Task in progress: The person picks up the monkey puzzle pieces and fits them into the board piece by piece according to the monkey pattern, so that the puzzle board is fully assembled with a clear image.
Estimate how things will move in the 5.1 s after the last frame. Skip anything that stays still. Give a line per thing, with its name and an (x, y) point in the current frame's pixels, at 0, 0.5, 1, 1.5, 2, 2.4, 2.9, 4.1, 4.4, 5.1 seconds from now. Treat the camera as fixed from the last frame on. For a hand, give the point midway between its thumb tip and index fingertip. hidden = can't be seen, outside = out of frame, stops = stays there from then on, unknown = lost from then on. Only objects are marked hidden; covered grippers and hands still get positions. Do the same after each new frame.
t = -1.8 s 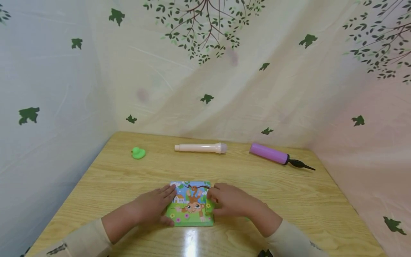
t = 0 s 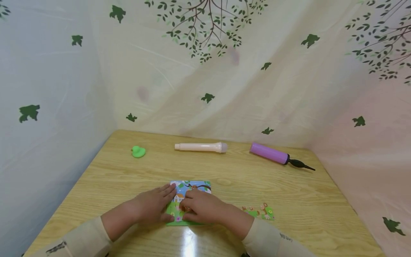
puzzle piece with monkey face and pink flower: (252, 211) (252, 211) (252, 211) (252, 211) (247, 210) (246, 209) (239, 208) (193, 209) (190, 212) (188, 214)
right hand: (183, 213) (182, 214) (186, 212) (222, 194) (245, 209) (245, 212) (239, 209) (195, 213) (191, 214) (187, 216)

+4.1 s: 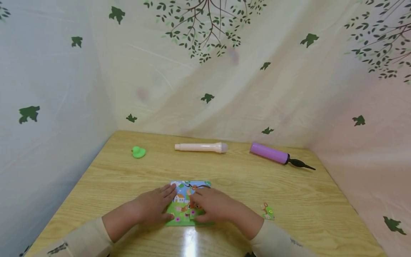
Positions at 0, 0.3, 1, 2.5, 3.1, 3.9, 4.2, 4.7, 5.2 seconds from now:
puzzle piece with monkey ear and yellow flower: (268, 212) (268, 212) (268, 212) (268, 212) (267, 208) (252, 204) (236, 203) (211, 207) (204, 210)
right hand: (195, 213) (191, 214) (187, 216) (251, 199) (265, 213) (248, 206) (235, 205) (211, 211) (202, 214)

